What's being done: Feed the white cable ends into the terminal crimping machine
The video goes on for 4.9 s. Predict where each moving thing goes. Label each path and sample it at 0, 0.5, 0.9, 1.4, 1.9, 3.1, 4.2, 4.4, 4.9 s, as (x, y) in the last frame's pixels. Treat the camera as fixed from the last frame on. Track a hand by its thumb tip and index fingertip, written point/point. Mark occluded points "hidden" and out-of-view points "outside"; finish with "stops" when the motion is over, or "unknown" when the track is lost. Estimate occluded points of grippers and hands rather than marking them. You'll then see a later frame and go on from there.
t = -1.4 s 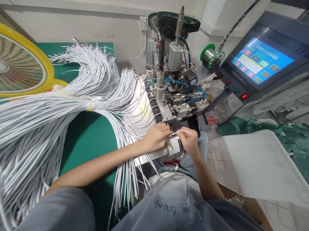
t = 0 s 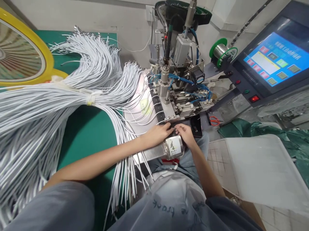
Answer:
white cable: (172, 128) (172, 129) (171, 129) (162, 126) hidden hidden hidden hidden hidden
white cable: hidden hidden hidden (146, 161) (176, 135) (173, 128) (174, 130) (175, 127) (172, 128)
left hand: (166, 132)/(172, 129) (164, 133)/(171, 130) (158, 134)/(159, 137) (156, 127)/(158, 127) (173, 135)/(171, 136) (171, 130)/(172, 132) (172, 132)/(175, 132) (166, 131)/(171, 127) (164, 132)/(173, 128)
right hand: (176, 126)/(175, 128) (174, 126)/(176, 130) (177, 125)/(179, 130) (150, 170)/(150, 176) (177, 136)/(177, 136) (175, 127)/(173, 129) (176, 128)/(174, 132) (180, 126)/(177, 128) (175, 127)/(175, 129)

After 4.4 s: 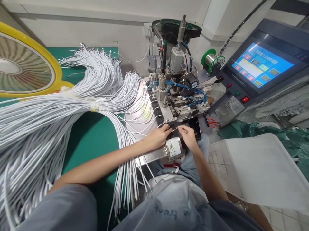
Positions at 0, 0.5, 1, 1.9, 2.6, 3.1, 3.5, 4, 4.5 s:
white cable: (174, 129) (171, 130) (172, 131) (172, 131) (173, 131) (172, 131) (170, 132) (164, 127) hidden
white cable: hidden hidden hidden hidden hidden hidden hidden (152, 163) (176, 134)
left hand: (165, 133)/(171, 129) (163, 134)/(172, 130) (164, 134)/(172, 131) (164, 134)/(171, 131) (165, 134)/(171, 132) (166, 134)/(170, 132) (161, 136)/(160, 139) (158, 130)/(159, 131) (173, 134)/(176, 135)
right hand: (178, 128)/(176, 130) (174, 129)/(174, 131) (174, 129)/(175, 131) (174, 131)/(174, 132) (175, 130)/(175, 132) (174, 129)/(175, 131) (173, 128)/(176, 133) (154, 172)/(156, 178) (179, 134)/(177, 133)

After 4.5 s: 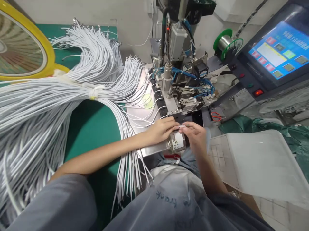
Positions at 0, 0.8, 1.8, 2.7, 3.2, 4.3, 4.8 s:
white cable: (181, 126) (179, 124) (177, 120) (175, 122) (175, 122) (173, 125) (172, 122)
white cable: hidden hidden hidden hidden hidden (143, 159) (154, 150)
left hand: (177, 127)/(180, 128) (173, 125)/(176, 127) (169, 125)/(171, 125) (169, 125)/(174, 123) (169, 126)/(174, 123) (163, 127)/(164, 130) (161, 125)/(161, 128)
right hand: (184, 126)/(182, 125) (182, 124)/(178, 126) (182, 121)/(178, 122) (178, 121)/(177, 122) (177, 121)/(178, 124) (145, 166)/(147, 170) (158, 155)/(154, 157)

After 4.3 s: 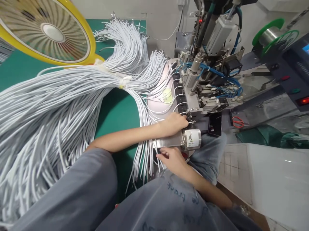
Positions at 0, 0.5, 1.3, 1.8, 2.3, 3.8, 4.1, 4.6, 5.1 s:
white cable: (157, 149) (168, 143) (203, 125) (202, 122) (201, 122) (192, 120) (192, 120) (190, 120) (184, 113)
left hand: (180, 122)/(180, 125) (178, 120)/(177, 123) (202, 126)/(202, 130) (198, 123)/(202, 127) (196, 123)/(198, 125) (184, 122)/(189, 121) (184, 123)/(189, 121) (179, 121)/(177, 125) (179, 116)/(177, 118)
right hand: (158, 155)/(159, 159) (171, 148)/(167, 149) (206, 125)/(203, 124) (204, 124)/(200, 125) (203, 123)/(198, 131) (195, 119)/(195, 122) (195, 117)/(194, 120) (195, 117)/(196, 123) (165, 157)/(165, 164)

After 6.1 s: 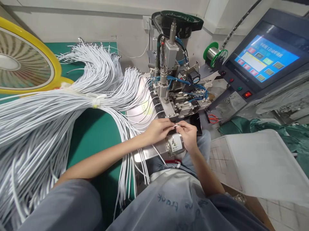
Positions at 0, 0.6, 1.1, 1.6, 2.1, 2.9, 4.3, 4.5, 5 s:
left hand: (173, 127)/(175, 128) (173, 127)/(174, 129) (171, 126)/(173, 128) (172, 125)/(172, 132) (174, 128)/(174, 131) (166, 130)/(173, 127) stops

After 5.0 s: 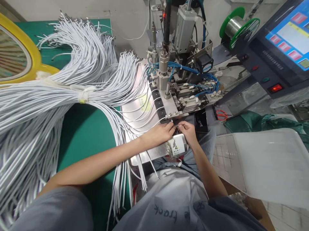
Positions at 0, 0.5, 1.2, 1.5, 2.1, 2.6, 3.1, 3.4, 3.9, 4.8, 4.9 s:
white cable: (176, 126) (176, 126) (173, 127) (173, 127) (173, 128) (166, 124) hidden hidden hidden hidden hidden
white cable: (153, 165) (153, 165) (153, 165) (153, 165) (153, 165) (151, 163) (181, 135) (179, 134) (179, 132) (178, 128) (177, 125)
left hand: (168, 130)/(172, 128) (168, 130)/(173, 128) (162, 133)/(162, 135) (162, 133)/(162, 136) (161, 133)/(161, 136) (161, 128)/(162, 129) (179, 136)/(183, 134) (178, 135)/(180, 137) (175, 134)/(180, 137) (174, 134)/(175, 133) (166, 131)/(172, 128)
right hand: (177, 125)/(178, 127) (178, 125)/(178, 127) (176, 123)/(179, 128) (182, 123)/(178, 123) (177, 122)/(177, 126) (158, 170)/(158, 171) (181, 136)/(182, 134) (180, 134)/(182, 136) (181, 133)/(180, 135) (181, 127)/(179, 131) (183, 126)/(179, 127)

